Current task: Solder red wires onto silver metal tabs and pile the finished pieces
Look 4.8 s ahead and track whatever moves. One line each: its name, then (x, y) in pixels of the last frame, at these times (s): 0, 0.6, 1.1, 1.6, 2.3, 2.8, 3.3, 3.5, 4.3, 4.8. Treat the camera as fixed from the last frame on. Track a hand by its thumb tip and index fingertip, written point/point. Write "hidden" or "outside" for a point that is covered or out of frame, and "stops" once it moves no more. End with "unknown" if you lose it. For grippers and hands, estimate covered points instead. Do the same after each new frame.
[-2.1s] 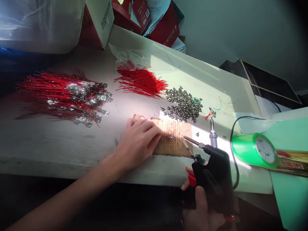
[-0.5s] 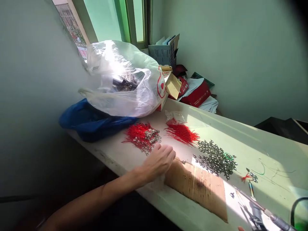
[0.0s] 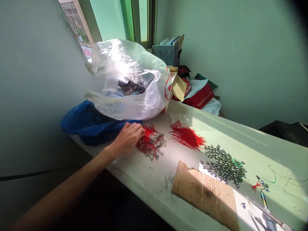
black soldering gun: hidden outside outside outside outside outside outside outside outside (280, 230)
silver metal tab: hidden hidden hidden (239, 169) (230, 190) (229, 196) (233, 195) (234, 195) (239, 195) (232, 194)
left hand: (144, 133)/(142, 134) (195, 176)/(199, 172) (224, 166)/(226, 164) (228, 168)/(227, 170) (212, 184)/(211, 186) (215, 191)/(213, 191) (215, 192)/(220, 189) (216, 191)/(221, 189) (215, 189)/(223, 188) (217, 189)/(224, 190)

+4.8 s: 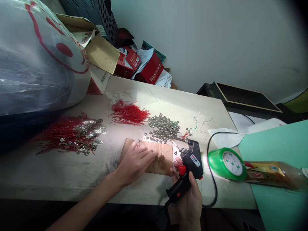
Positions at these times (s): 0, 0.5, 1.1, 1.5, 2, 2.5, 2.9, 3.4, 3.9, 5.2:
red wire: hidden hidden hidden (129, 123) (126, 124) (146, 150) (151, 153) (151, 151) (151, 149) (152, 152)
left hand: (152, 156)/(158, 154) (132, 123)/(135, 122) (124, 122)/(126, 125) (124, 124)/(124, 126) (121, 124)/(120, 126) (139, 154)/(138, 156) (147, 156)/(144, 158) (146, 154)/(144, 156) (146, 152)/(144, 153) (145, 155)/(149, 155)

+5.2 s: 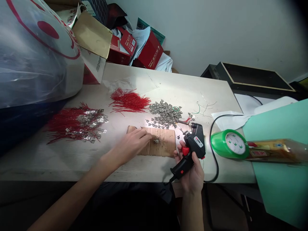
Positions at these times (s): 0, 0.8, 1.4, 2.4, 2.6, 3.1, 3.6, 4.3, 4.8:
red wire: (154, 137) (157, 144) (155, 143) (155, 142) (153, 142) (150, 137) (149, 139) (153, 140) (157, 140)
left hand: (148, 140)/(151, 140) (156, 145)/(157, 148) (153, 144)/(155, 148) (153, 145)/(155, 147) (151, 143)/(152, 145) (148, 137)/(149, 138) (145, 138)/(146, 140) (149, 141)/(149, 142) (153, 141)/(154, 141)

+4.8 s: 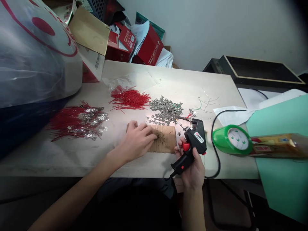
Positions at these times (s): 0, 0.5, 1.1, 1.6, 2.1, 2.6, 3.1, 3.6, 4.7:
black soldering gun: (195, 141) (196, 140) (196, 140) (196, 140) (196, 139) (194, 141) (193, 143) (198, 167) (193, 162)
red wire: (157, 137) hidden hidden hidden hidden (155, 130) (146, 128) (154, 134) (158, 165)
left hand: (153, 138)/(154, 138) (155, 136)/(153, 138) (158, 138)/(156, 139) (166, 139)/(162, 140) (168, 138)/(166, 139) (152, 132)/(153, 132) (140, 134)/(140, 138) (146, 136)/(148, 138) (151, 169)/(157, 167)
right hand: (195, 147)/(188, 140) (195, 147)/(188, 139) (195, 146)/(188, 139) (194, 145)/(186, 139) (194, 145)/(188, 139) (191, 148)/(185, 143) (190, 151)/(186, 144) (191, 174)/(189, 166) (162, 164)/(169, 157)

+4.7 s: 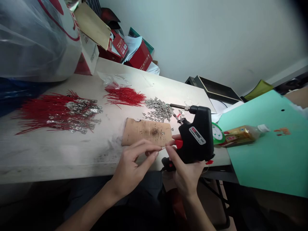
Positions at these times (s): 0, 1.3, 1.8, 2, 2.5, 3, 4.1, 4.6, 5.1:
black soldering gun: (195, 138) (189, 147) (188, 151) (188, 152) (187, 153) (186, 153) (185, 153) (185, 155) (186, 156)
red wire: (164, 148) (157, 131) stops
left hand: (157, 153)/(163, 150) (153, 132)/(150, 134) (156, 130)/(153, 133) stops
right hand: (168, 146)/(175, 139) (188, 152)/(178, 153) (187, 156)/(176, 155) (186, 157)/(175, 156) (184, 157)/(174, 156) (183, 159)/(174, 157) (182, 157)/(174, 157) (181, 160)/(173, 158) (182, 161)/(175, 158)

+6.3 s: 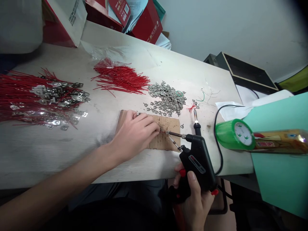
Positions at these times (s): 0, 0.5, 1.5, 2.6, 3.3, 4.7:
black soldering gun: (197, 165) (199, 167) (213, 161) (196, 144) (172, 125) (173, 128)
red wire: (162, 131) (162, 131) (154, 131) (154, 131) hidden hidden
left hand: (159, 130)/(155, 132) (159, 131)/(155, 133) (163, 169)/(159, 172) (143, 168)/(149, 150) (128, 158)/(134, 146) (129, 157)/(134, 146)
right hand: (190, 174)/(181, 170) (191, 174)/(183, 172) (215, 169)/(191, 160) (191, 156)/(184, 147) (169, 130)/(162, 125) (168, 134)/(164, 130)

